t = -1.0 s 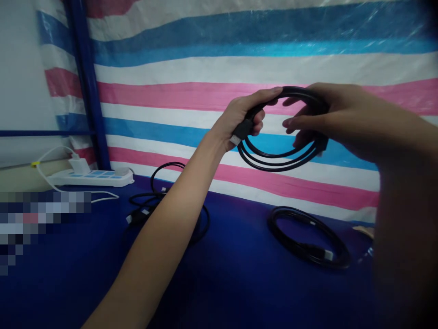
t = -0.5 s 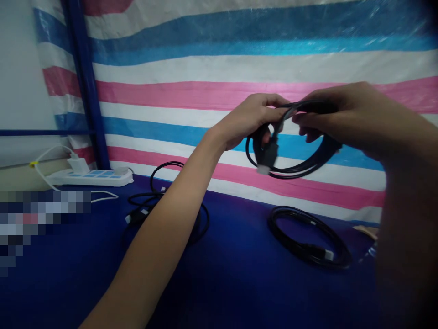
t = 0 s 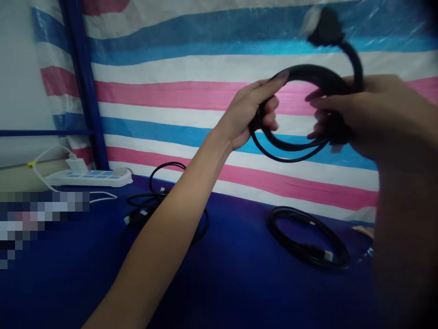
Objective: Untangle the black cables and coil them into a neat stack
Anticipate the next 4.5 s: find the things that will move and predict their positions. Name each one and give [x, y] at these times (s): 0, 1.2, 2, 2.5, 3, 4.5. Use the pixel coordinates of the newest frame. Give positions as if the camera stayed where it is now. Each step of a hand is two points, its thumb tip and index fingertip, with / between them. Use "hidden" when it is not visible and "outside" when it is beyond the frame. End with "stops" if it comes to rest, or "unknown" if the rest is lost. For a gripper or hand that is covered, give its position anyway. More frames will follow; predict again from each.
black HDMI cable: [301, 111] [283, 114] [281, 98] [275, 122] [310, 219] [296, 227]
black HDMI cable: [188, 219] [188, 219] [188, 219] [188, 219] [188, 219] [157, 225]
left hand: [289, 76]/[284, 91] [283, 65]/[269, 92] [268, 49]/[272, 74] [283, 75]/[295, 94] [294, 218]/[287, 204] [152, 271]/[168, 241]
right hand: [311, 101]/[314, 104] [299, 102]/[289, 94] [304, 84]/[308, 70] [290, 117]/[298, 105] unknown

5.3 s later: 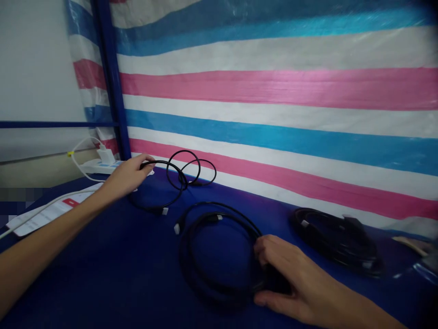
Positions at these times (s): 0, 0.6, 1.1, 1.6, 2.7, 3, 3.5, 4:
black HDMI cable: [222, 254] [226, 262] [310, 132] [340, 108] [302, 141] [276, 147] [270, 153] [284, 141]
black HDMI cable: [171, 180] [181, 190] [190, 183] [192, 186] [187, 177] stops
left hand: [156, 166]/[155, 165] [177, 199]/[196, 178] [193, 177]/[205, 166] [198, 185]/[204, 176] [340, 90]/[322, 109] [278, 113]/[280, 114] [269, 108]/[265, 112] [275, 102]/[268, 106]
right hand: [254, 300]/[259, 275] [263, 304]/[261, 312] [371, 81]/[362, 96] [411, 63]/[383, 80] [310, 95]/[305, 108] [293, 109]/[287, 118] [291, 115]/[282, 134] [322, 104]/[309, 113]

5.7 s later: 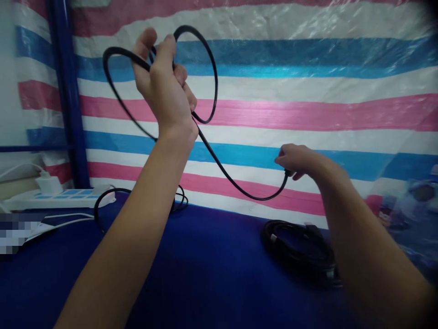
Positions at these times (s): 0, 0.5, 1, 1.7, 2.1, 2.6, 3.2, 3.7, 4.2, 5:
black HDMI cable: [195, 114] [218, 151] [231, 148] [217, 148] [224, 139] [240, 131] [272, 84] [264, 125] [254, 149] [243, 145]
left hand: [172, 48]/[160, 38] [228, 117]/[224, 116] unknown
right hand: [276, 167]/[276, 165] [256, 139]/[249, 133] [245, 134]/[247, 100] [231, 129]/[240, 150] [232, 135]/[227, 142] [263, 107]/[261, 117] [263, 98]/[264, 73] [226, 133]/[225, 120] [243, 126]/[250, 138] [257, 129]/[257, 127]

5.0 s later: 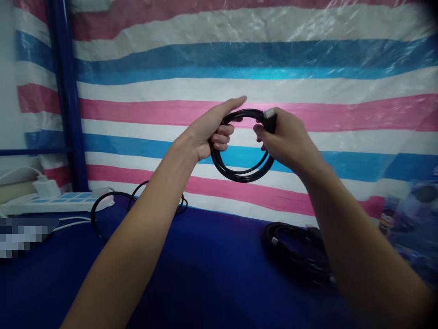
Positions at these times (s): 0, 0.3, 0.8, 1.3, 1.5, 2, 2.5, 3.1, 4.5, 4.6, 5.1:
black HDMI cable: [242, 146] [243, 156] [250, 133] [251, 138] [256, 126] [254, 123] [250, 121] [251, 126] [269, 104] [264, 105] [273, 111]
left hand: [249, 108]/[233, 121] [244, 120]/[235, 131] [231, 103]/[226, 119] [245, 100]/[240, 109] [240, 89]/[243, 97] [232, 87]/[223, 105] [231, 85]/[234, 89] [249, 77]/[244, 93] [236, 62]/[252, 57] [230, 67]/[251, 64] [249, 63]/[256, 68]
right hand: [257, 129]/[257, 128] [244, 134]/[242, 122] [257, 128]/[260, 129] [262, 124]/[259, 123] [268, 128]/[268, 120] [262, 117]/[264, 95] [270, 91]/[272, 63] [268, 90]/[258, 89] [312, 70]/[305, 78] [308, 68]/[296, 64] [311, 60]/[299, 74]

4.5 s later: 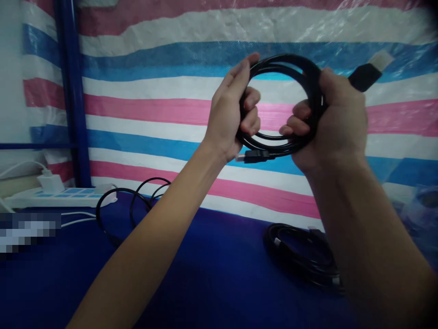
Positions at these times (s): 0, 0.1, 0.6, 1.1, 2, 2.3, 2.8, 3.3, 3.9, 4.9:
black HDMI cable: [279, 106] [274, 107] [283, 113] [270, 121] [270, 118] [282, 108] [278, 113] [267, 99] [264, 127] [277, 106]
left hand: [248, 64]/[265, 59] [241, 68]/[263, 65] [261, 65]/[268, 70] [274, 61]/[275, 81] [230, 80]/[241, 109] [243, 79]/[252, 97] [245, 76]/[243, 110] [225, 73]/[223, 107] [282, 73]/[255, 107] [255, 61]/[254, 91]
right hand: [324, 73]/[317, 81] [320, 71]/[308, 66] [324, 63]/[311, 77] [308, 62]/[282, 85] [294, 80]/[299, 90] [306, 86]/[315, 89] [284, 119]/[286, 85] [276, 97]/[288, 89] [271, 111]/[272, 112] [295, 92]/[305, 62]

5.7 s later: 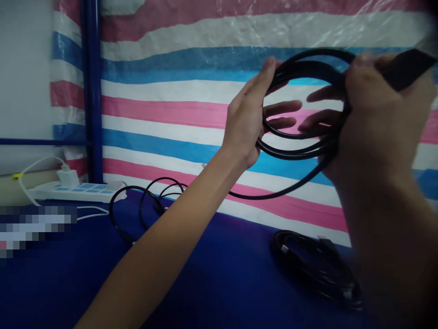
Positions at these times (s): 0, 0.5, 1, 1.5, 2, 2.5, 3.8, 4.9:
black HDMI cable: [305, 105] [294, 119] [300, 115] [290, 137] [305, 130] [305, 137] [327, 265] [324, 259]
left hand: [273, 66]/[293, 67] [282, 76]/[280, 86] [279, 78]/[275, 94] [272, 110]/[268, 78] [284, 117]/[275, 102] [277, 97]/[280, 123] [300, 237]/[292, 220] [282, 212]/[289, 212]
right hand: [359, 61]/[357, 70] [305, 96]/[305, 97] unknown

